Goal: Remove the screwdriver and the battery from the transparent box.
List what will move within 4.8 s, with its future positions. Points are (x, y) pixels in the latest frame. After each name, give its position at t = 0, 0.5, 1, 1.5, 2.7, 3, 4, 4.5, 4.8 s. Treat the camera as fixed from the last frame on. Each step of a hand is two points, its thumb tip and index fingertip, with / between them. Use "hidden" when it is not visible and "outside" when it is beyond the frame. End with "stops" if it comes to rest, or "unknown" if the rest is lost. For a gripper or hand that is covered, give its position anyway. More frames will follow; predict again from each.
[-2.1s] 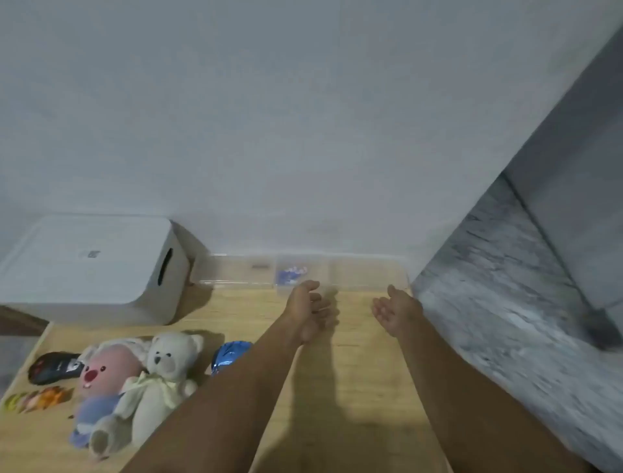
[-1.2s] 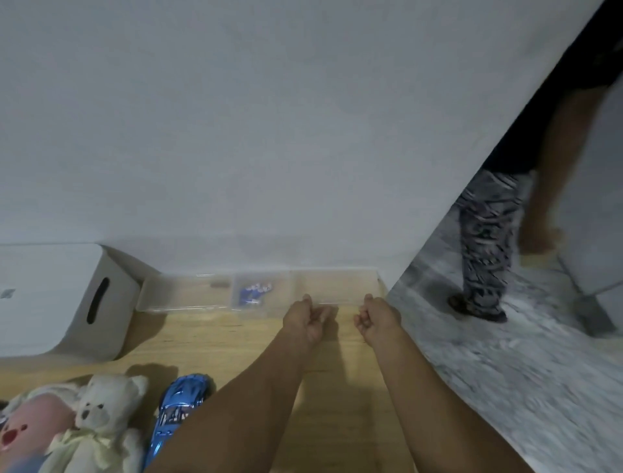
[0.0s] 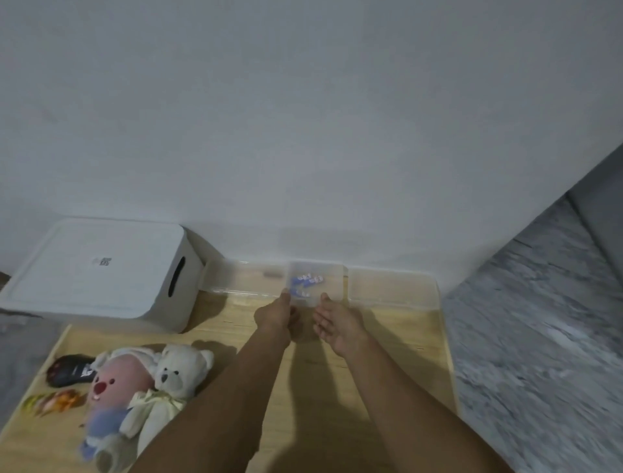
small black screwdriver: (273, 274) (273, 274) (273, 274) (273, 274) (273, 274) (273, 274) (265, 297) (260, 311) (274, 328)
long transparent lidded box: (244, 278) (244, 278) (244, 278) (244, 278) (239, 274) (233, 270) (239, 272) (241, 278) (241, 278)
left hand: (291, 289)/(293, 305) (289, 290)/(290, 306) (271, 294)/(277, 305) (217, 288)/(224, 292) (220, 297)/(209, 284) (231, 318)/(220, 279) (224, 322)/(220, 278) (223, 323)/(219, 279) (217, 317)/(223, 295)
right hand: (319, 297)/(316, 303) (318, 298)/(316, 304) (313, 304)/(317, 300) (259, 293)/(261, 299) (255, 283)/(255, 280) (258, 269)/(246, 276) (260, 279)/(256, 271) (263, 313)/(252, 311) (283, 330)/(269, 325)

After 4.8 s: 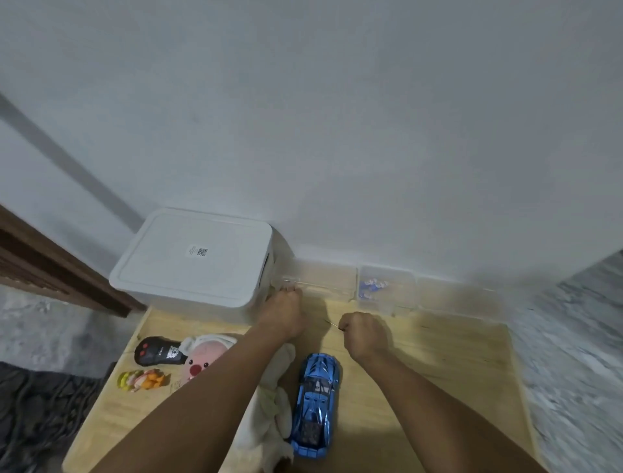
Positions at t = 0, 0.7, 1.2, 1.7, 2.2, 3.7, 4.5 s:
small black screwdriver: (342, 329) (358, 335) stops
three blue and white batteries: (372, 288) (372, 288) (372, 288) (372, 288) (371, 291) (381, 282) (395, 342)
left hand: (297, 313)/(299, 292) (347, 320)/(352, 303) (353, 328)/(360, 288) (350, 325)/(361, 290) (354, 325)/(361, 290) (358, 327)/(360, 292) (354, 320)/(358, 290)
right hand: (355, 331)/(340, 325) (386, 317)/(384, 311) (388, 281)/(382, 274) (383, 291)/(376, 281) (382, 293)/(379, 283) (385, 288)/(369, 276) (391, 346)/(382, 320)

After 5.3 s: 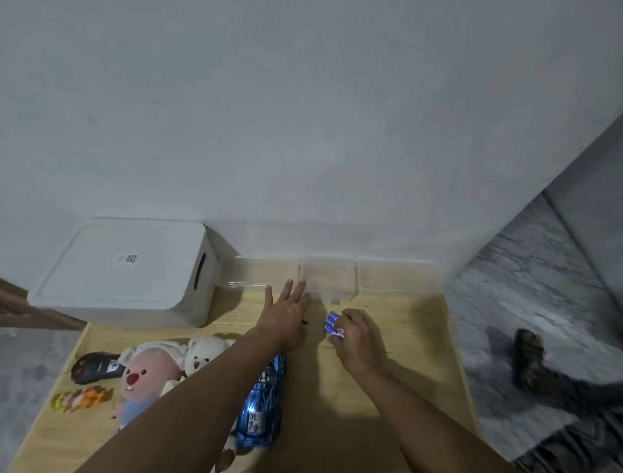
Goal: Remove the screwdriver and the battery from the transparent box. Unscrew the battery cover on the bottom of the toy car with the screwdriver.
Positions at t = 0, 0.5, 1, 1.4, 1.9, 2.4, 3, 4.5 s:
blue toy car: (262, 402) (262, 402) (262, 402) (269, 398) (270, 396) (277, 386) (255, 348) (304, 285)
small black screwdriver: (305, 323) (305, 323) (305, 323) (305, 323) (305, 323) (305, 323) (292, 321) (334, 247)
three blue and white batteries: (334, 325) (333, 330) (343, 338) stops
left hand: (297, 322)/(308, 287) (274, 321)/(282, 296) (257, 356)/(260, 340) (263, 367)/(262, 357) (278, 370)/(256, 350) (281, 383)/(252, 352) (260, 335)/(253, 337) (300, 267)/(273, 240)
right hand: (329, 354)/(336, 335) (329, 338)/(333, 331) (327, 356)/(328, 350) (333, 348)/(337, 350) (323, 347)/(336, 346) (315, 332)/(318, 329) (308, 319)/(300, 318) (335, 244)/(342, 238)

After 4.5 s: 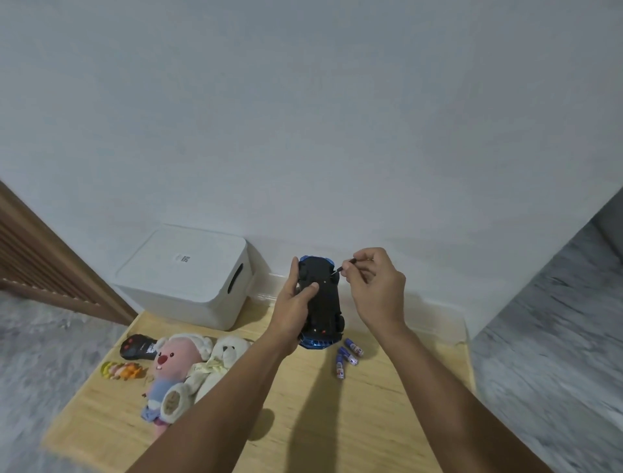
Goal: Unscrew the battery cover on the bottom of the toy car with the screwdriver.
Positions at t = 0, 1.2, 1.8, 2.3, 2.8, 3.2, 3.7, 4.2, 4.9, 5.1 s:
blue toy car: (320, 302) (325, 301) (332, 300) (333, 297) (335, 295) (336, 294) (336, 294) (336, 295) (335, 295) (334, 300)
small black screwdriver: (346, 265) (349, 263) (359, 257) (367, 259) (363, 252) (363, 252) (360, 250) (359, 249) (360, 250) (370, 258)
black battery cover: (322, 304) (327, 303) (334, 302) (336, 299) (338, 295) (338, 295) (338, 295) (338, 295) (338, 296) (337, 301)
left hand: (317, 283)/(298, 257) (325, 284)/(306, 256) (331, 281)/(312, 253) (332, 277)/(315, 249) (335, 275)/(317, 246) (335, 273)/(318, 246) (334, 275)/(317, 246) (335, 274)/(318, 247) (335, 275)/(316, 248) (334, 280)/(315, 253)
right hand: (349, 264)/(355, 259) (349, 260)/(357, 259) (348, 255)/(356, 257) (353, 254)/(356, 251) (350, 250)/(353, 236) (353, 248)/(353, 234) (349, 247)/(351, 233) (350, 247)/(353, 233) (367, 248)/(359, 233) (363, 253)/(349, 249)

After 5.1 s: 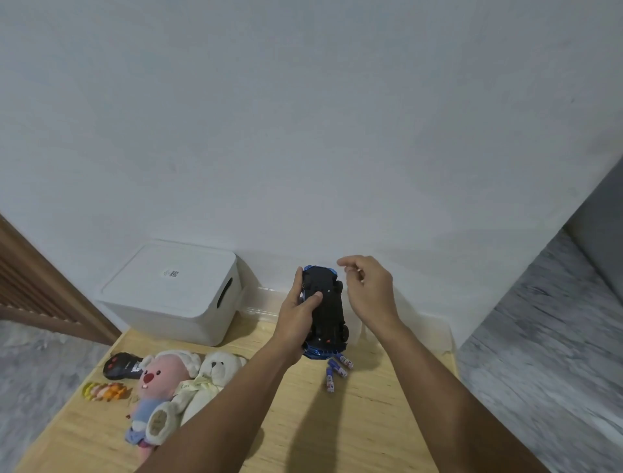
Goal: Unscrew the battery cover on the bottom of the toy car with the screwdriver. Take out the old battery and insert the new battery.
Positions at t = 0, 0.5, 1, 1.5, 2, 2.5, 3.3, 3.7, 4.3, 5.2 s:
blue toy car: (323, 312) (319, 328) (291, 353) (274, 362) (287, 372) (297, 382) (275, 376) (291, 374) (316, 372) (327, 373)
small black screwdriver: (357, 270) hidden hidden hidden hidden hidden (352, 365) hidden hidden hidden
black battery cover: (326, 313) (321, 329) (292, 352) (275, 360) (286, 370) (293, 376) (333, 386) (355, 414) stops
single blue and white battery: hidden hidden hidden hidden hidden hidden (275, 363) (292, 362) (317, 361) (330, 355)
left hand: (322, 292)/(304, 266) (319, 310)/(302, 280) (290, 334)/(270, 309) (269, 343)/(249, 322) (276, 347)/(267, 329) (285, 362)/(286, 333) (266, 362)/(271, 333) (282, 359)/(275, 331) (307, 360)/(300, 328) (321, 361)/(310, 326)
right hand: (350, 265)/(337, 261) (328, 300)/(329, 302) (323, 344)/(326, 343) (325, 447)/(325, 433) (344, 372)/(321, 369) (303, 361)/(294, 352) (344, 373)/(339, 366) (366, 410)/(362, 404) (332, 370)/(326, 360) (336, 350)/(342, 351)

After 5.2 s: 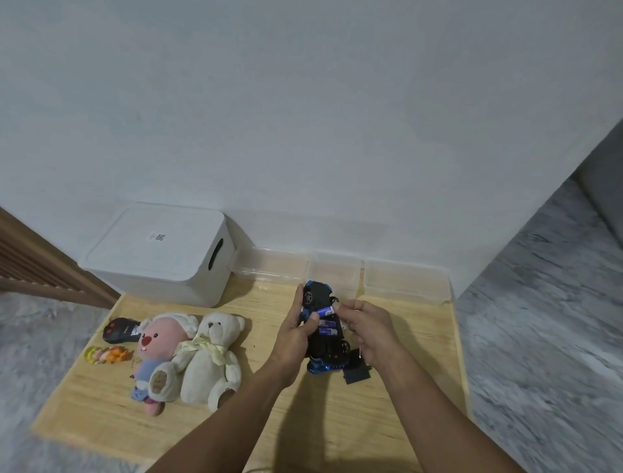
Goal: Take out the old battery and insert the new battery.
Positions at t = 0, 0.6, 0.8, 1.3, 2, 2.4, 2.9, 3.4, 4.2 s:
blue toy car: (324, 328) (320, 330) (318, 328) (311, 333) (309, 344) (306, 344) (304, 339) (306, 339) (309, 336)
single blue and white battery: (326, 311) (356, 306) (348, 316) (354, 328) (310, 320) (311, 329) (310, 323) (312, 323) (343, 307)
left hand: (318, 317)/(305, 284) (312, 317)/(302, 290) (310, 316)/(300, 289) (304, 319)/(292, 291) (302, 319)/(318, 308) (299, 321)/(310, 309) (298, 323)/(299, 301) (298, 322)/(306, 301) (296, 318)/(308, 297)
right hand: (333, 306)/(338, 306) (355, 297)/(345, 294) (352, 305)/(341, 302) (347, 323)/(346, 313) (317, 324)/(305, 293) (317, 313)/(310, 291) (365, 329)/(365, 328) (345, 313)/(347, 311) (345, 295)/(334, 290)

